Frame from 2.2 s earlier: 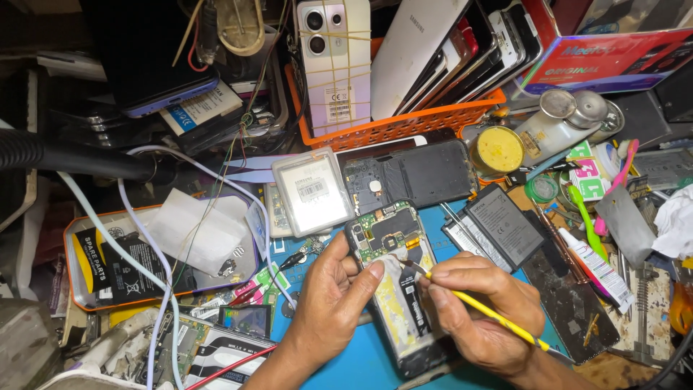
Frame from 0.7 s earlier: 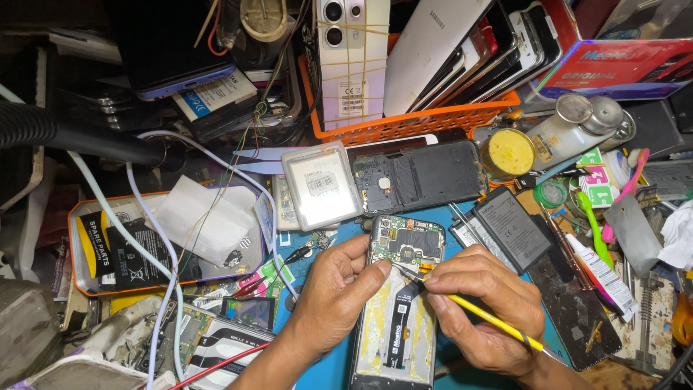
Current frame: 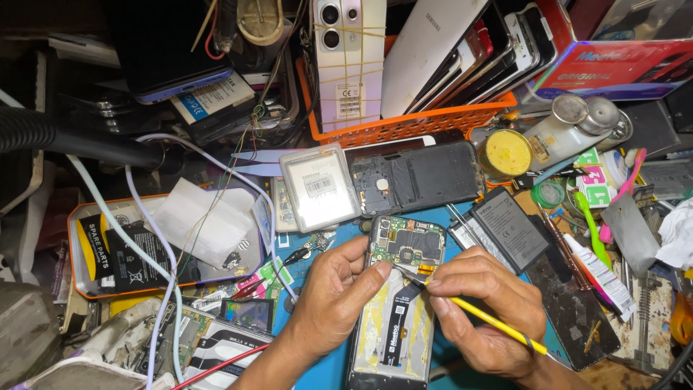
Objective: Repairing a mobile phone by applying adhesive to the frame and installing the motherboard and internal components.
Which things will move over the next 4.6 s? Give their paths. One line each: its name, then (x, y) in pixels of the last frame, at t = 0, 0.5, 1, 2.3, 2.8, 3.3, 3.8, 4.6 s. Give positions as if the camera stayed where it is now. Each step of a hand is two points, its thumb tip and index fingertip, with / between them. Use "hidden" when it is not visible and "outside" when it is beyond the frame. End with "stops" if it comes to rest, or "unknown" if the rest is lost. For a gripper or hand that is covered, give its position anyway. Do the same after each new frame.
opened phone with exposed motherboard: (397, 305) (396, 306) (394, 305) (395, 306) (398, 305) (405, 302) (407, 302) (419, 295)
yellow-handled scraper tool: (485, 317) (500, 306) stops
left hand: (389, 266)/(399, 263) (394, 269)/(368, 291) (393, 270)/(379, 289) (393, 270)/(369, 292) (393, 270)/(377, 287) (393, 272)/(377, 283) (393, 271)/(371, 284) (388, 266)/(399, 231)
right hand: (438, 295)/(433, 288) (449, 290)/(445, 279) (452, 288)/(447, 278) (451, 288)/(447, 276) (451, 286)/(447, 274) (450, 286)/(446, 274) (451, 287)/(446, 276) (465, 292)/(456, 272)

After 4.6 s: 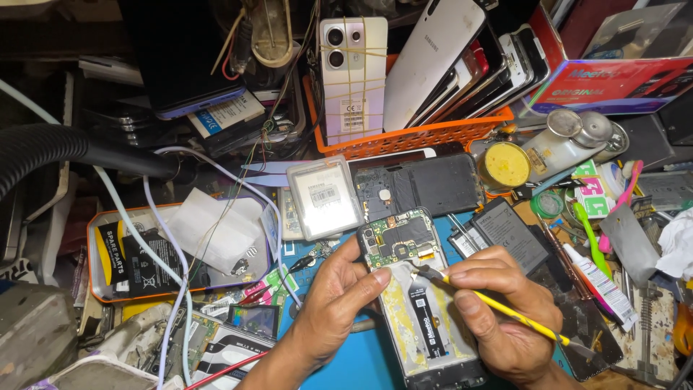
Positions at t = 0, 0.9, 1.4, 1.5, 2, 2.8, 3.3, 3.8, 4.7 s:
opened phone with exposed motherboard: (420, 300) (418, 300) (416, 299) (416, 299) (416, 298) (411, 275) (420, 258) (423, 245) (413, 304)
yellow-handled scraper tool: (501, 309) (489, 303) (489, 301) (490, 301) (488, 302) (496, 290) (514, 301) (481, 317) (491, 299)
left hand: (390, 271)/(401, 238) (390, 269)/(399, 245) (390, 271)/(399, 244) (390, 273)/(398, 247) (391, 273)/(400, 244) (379, 265)/(384, 236) (377, 256)/(383, 224) (378, 260)/(380, 223) (377, 255)/(402, 264)
right hand: (464, 296)/(455, 278) (441, 285)/(434, 273) (441, 283)/(435, 271) (441, 282)/(435, 270) (442, 284)/(435, 272) (458, 280)/(451, 268) (470, 278)/(466, 265) (435, 294)/(432, 283) (447, 276)/(443, 239)

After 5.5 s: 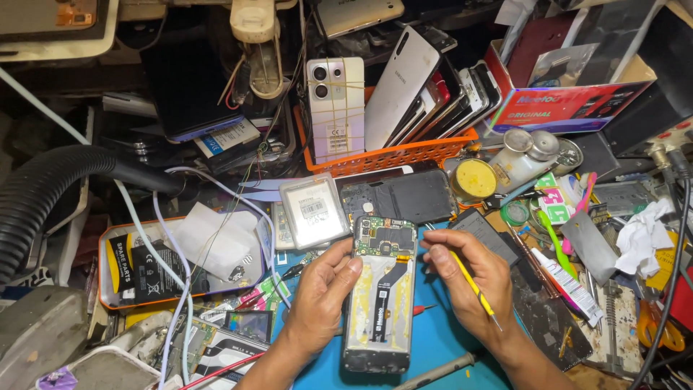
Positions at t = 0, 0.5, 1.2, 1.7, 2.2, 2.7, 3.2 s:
opened phone with exposed motherboard: (381, 294) (365, 292) (373, 294) (391, 318) (387, 323) stops
yellow-handled scraper tool: (468, 277) (457, 287) (416, 305) hidden hidden hidden hidden
left hand: (359, 262)/(377, 247) (343, 252)/(352, 246) (352, 259)/(368, 255) (379, 280)/(397, 281) (384, 287)/(398, 291) (381, 283)/(390, 298) (380, 283)/(377, 301)
right hand: (437, 251)/(427, 237) (440, 254)/(425, 255) (437, 269)/(417, 269) (423, 276)/(414, 263) (403, 285)/(398, 275) (401, 287)/(397, 281) (399, 288)/(393, 279)

